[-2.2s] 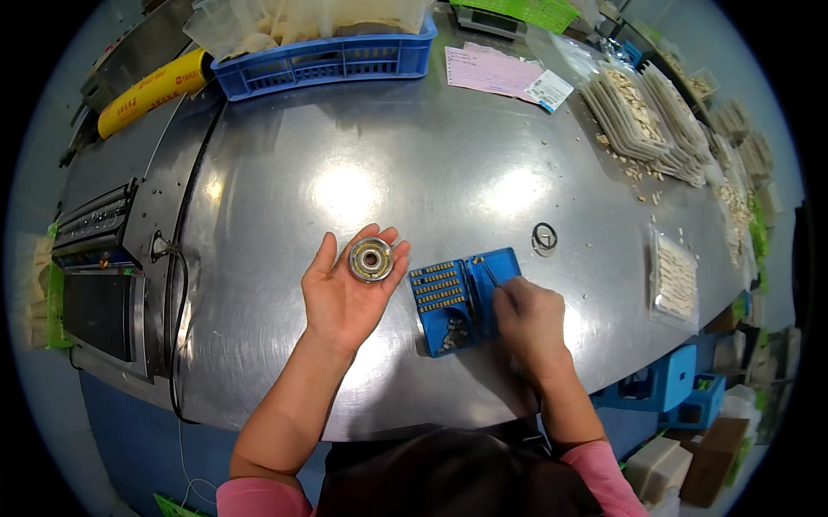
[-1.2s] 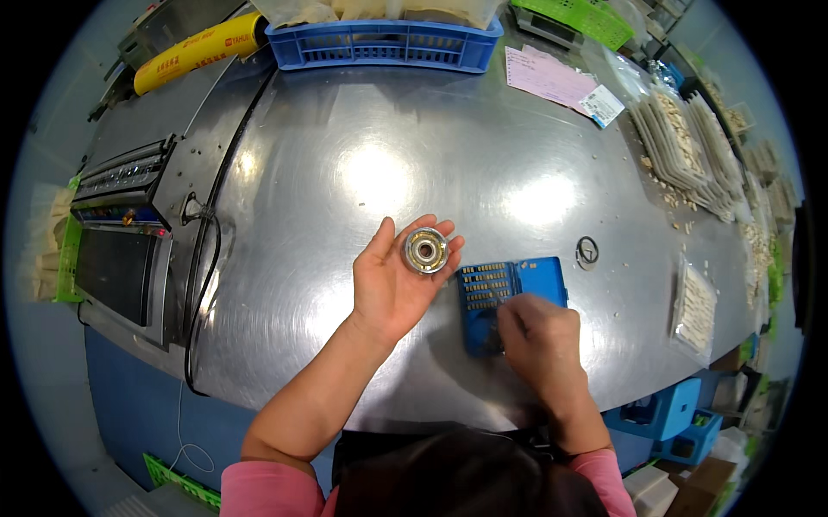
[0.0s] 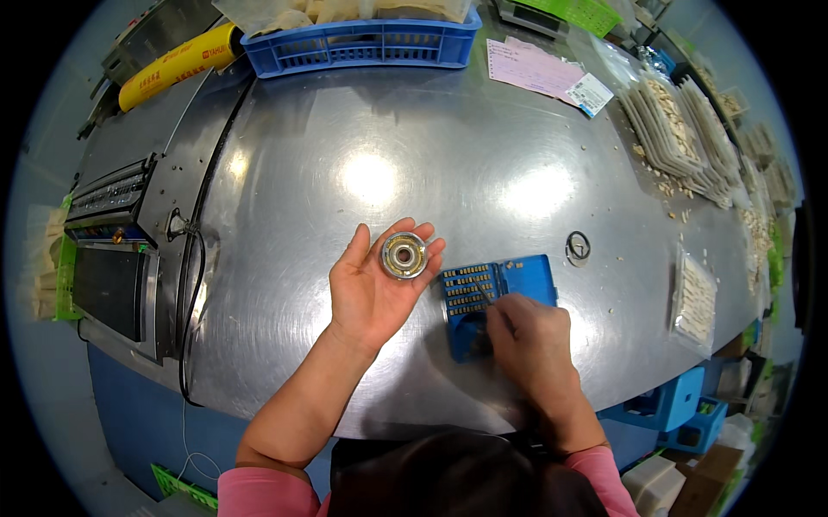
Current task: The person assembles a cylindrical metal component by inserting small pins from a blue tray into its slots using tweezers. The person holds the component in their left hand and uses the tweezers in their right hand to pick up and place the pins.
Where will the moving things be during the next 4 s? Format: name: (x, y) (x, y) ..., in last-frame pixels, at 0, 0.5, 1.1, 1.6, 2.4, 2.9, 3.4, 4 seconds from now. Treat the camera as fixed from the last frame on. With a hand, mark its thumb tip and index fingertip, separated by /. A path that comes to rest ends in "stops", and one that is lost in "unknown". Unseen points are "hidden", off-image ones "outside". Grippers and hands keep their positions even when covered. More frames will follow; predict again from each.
metal tweezers: (489, 301) (492, 297) (496, 291) (529, 284) (526, 293) (520, 294) stops
small brass pin: hidden hidden (478, 266) (515, 260) stops
right hand: (496, 308)/(505, 320) (497, 302)/(507, 318) (506, 299)/(508, 307) (538, 301)/(537, 307) (529, 308)/(534, 326) (525, 307)/(531, 323) stops

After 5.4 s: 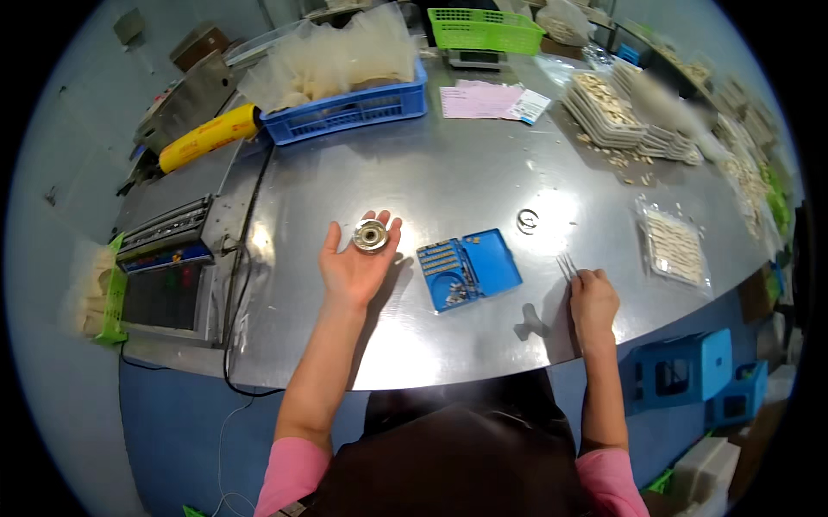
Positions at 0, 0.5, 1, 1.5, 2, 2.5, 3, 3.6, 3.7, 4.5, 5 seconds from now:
cylindrical metal component: (370, 235) (378, 257) (385, 257) (395, 267) (406, 277) (406, 271) stops
small brass pin: (476, 239) (479, 247) (482, 257) (486, 271) (453, 291) (421, 310) (423, 317) (420, 295) (418, 292) (414, 291) hidden
left hand: (335, 221)/(372, 213) (341, 242)/(381, 231) (349, 243)/(387, 232) (357, 250)/(396, 239) (368, 259)/(408, 248) stops
right hand: (579, 278)/(582, 279) (477, 238)/(476, 234) (483, 228)/(486, 228) (490, 267)/(483, 261) (479, 278)/(466, 279) (426, 314)/(427, 307) (428, 322)/(431, 314) (429, 299)/(432, 297) (427, 298)/(429, 296) (423, 298)/(426, 294) (420, 299)/(432, 286)

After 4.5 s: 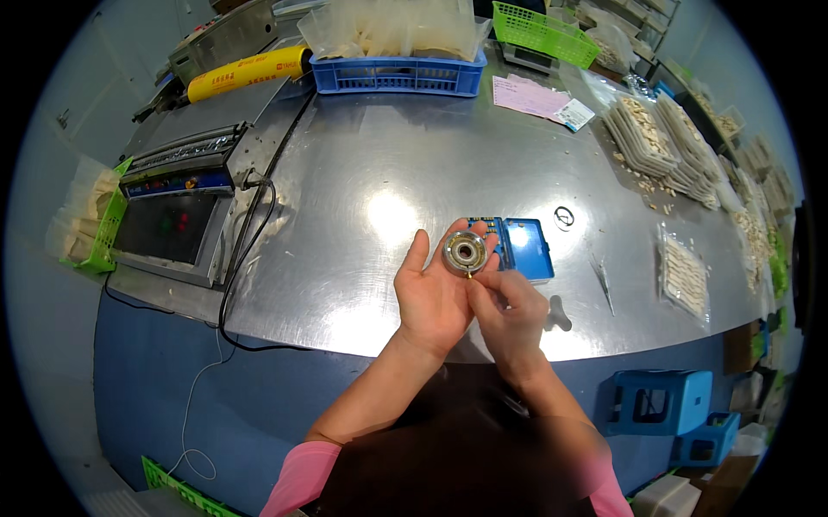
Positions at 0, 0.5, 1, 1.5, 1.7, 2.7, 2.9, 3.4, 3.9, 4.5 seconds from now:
cylindrical metal component: (466, 253) (468, 255) (472, 254) (479, 254) (480, 250) (493, 266) (493, 275) (495, 291) (498, 272) (499, 276)
left hand: (418, 233)/(466, 223) (420, 235)/(470, 225) (424, 231)/(475, 224) (431, 228)/(484, 225) (433, 224)/(488, 221) (445, 232)/(504, 236) (451, 234)/(510, 245) (467, 231)/(521, 262) (442, 233)/(507, 238) (452, 221)/(521, 242)
right hand: (476, 283)/(481, 279) (471, 284)/(488, 273) (487, 282)/(506, 272) (503, 283)/(522, 269) (532, 280)/(553, 263) (487, 286)/(520, 234) (485, 297)/(518, 239) (497, 322)/(499, 245) (490, 297)/(521, 226) (498, 305)/(508, 218)

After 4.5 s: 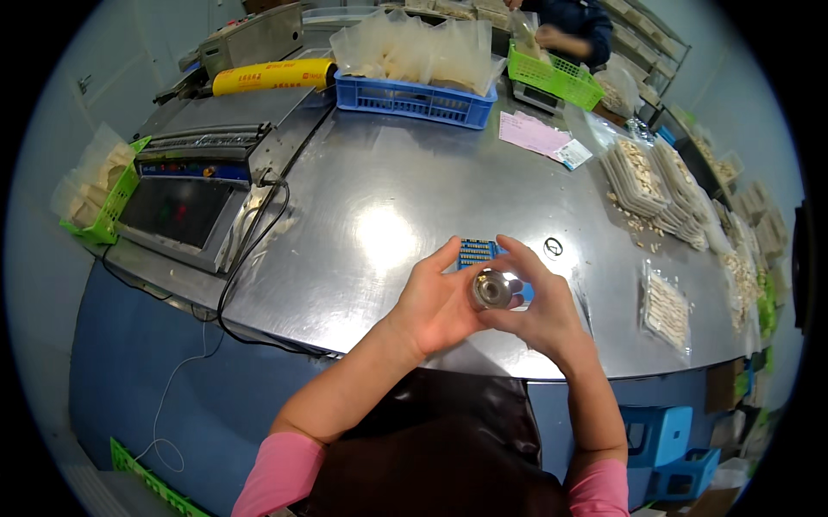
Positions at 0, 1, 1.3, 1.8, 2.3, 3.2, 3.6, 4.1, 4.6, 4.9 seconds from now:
cylindrical metal component: (490, 290) (490, 273) (491, 274) (475, 254) (480, 255) (482, 251) (480, 254) (480, 257) stops
metal tweezers: (585, 306) (585, 306) (585, 306) (585, 303) (596, 290) (518, 257) (520, 248) (508, 256) stops
left hand: (453, 237)/(512, 261) (451, 236)/(507, 246) (454, 240)/(505, 250) (445, 227)/(481, 232) (459, 237)/(483, 235) (452, 235)/(485, 232) (456, 236)/(484, 233) (457, 238)/(480, 238) stops
right hand: (488, 315)/(503, 238) (496, 300)/(504, 227) (495, 296)/(507, 221) (591, 315)/(604, 305) (599, 306)/(599, 304) (489, 277)/(509, 247) (521, 257)/(529, 246) (521, 258)/(520, 246) (512, 262)/(514, 252) (511, 262)/(513, 252)

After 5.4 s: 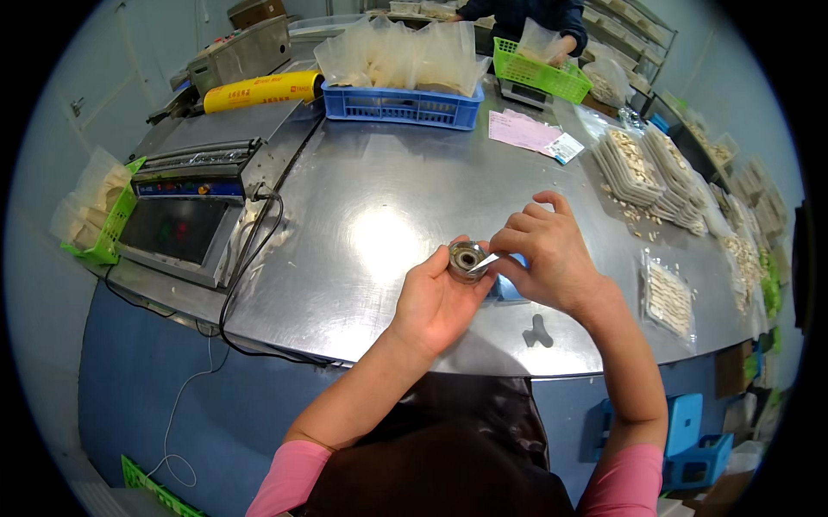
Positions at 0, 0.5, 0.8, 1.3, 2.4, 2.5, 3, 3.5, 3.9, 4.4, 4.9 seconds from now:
cylindrical metal component: (467, 260) (469, 261) (468, 262) (462, 258) (454, 247) (453, 248) (451, 248) (416, 264) (420, 276) stops
metal tweezers: (490, 258) (492, 261) (492, 260) (507, 238) (468, 291) (468, 292) (469, 293) (499, 276) stops
small brass pin: hidden hidden hidden hidden (457, 263) (457, 262) (457, 264) (488, 254) (481, 250) (481, 252) hidden
left hand: (445, 244)/(469, 239) (445, 246)/(472, 240) (445, 247)/(472, 241) (437, 244)/(465, 238) (418, 232)/(454, 225) (419, 233)/(454, 226) (418, 233)/(452, 228) (382, 253)/(415, 241) (382, 264)/(420, 252) unknown
right hand: (501, 260)/(504, 252) (502, 262)/(503, 252) (501, 262)/(503, 252) (516, 248)/(517, 237) (473, 293)/(481, 303) (473, 293)/(480, 302) (477, 297)/(482, 305) (501, 272)/(503, 277) (490, 262)/(494, 268) stops

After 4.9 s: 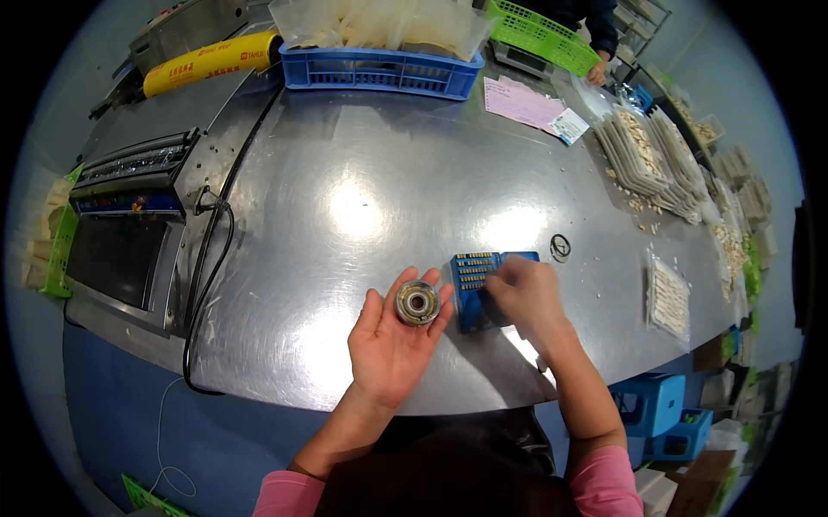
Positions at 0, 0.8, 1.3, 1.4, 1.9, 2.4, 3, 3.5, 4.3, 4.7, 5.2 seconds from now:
cylindrical metal component: (417, 302) (413, 285) (415, 281) (415, 280) (416, 279) (447, 287) (466, 291) (470, 292) (468, 291) (466, 285) (473, 291)
metal tweezers: (492, 274) (546, 299) (572, 311) stops
small brass pin: hidden hidden hidden hidden (531, 295) (514, 326) (486, 329) (474, 316) hidden hidden hidden
left hand: (366, 290)/(412, 271) (363, 272)/(412, 254) (364, 266)/(415, 249) unknown
right hand: (499, 278)/(504, 284) (548, 278)/(546, 270) (518, 263)/(517, 258) (520, 263)/(519, 258) (532, 298)/(532, 289) (520, 335)/(517, 320) (492, 337)/(498, 333) (483, 327)/(487, 324) (476, 319)/(490, 314) (506, 328)/(520, 322) (509, 335)/(529, 329)

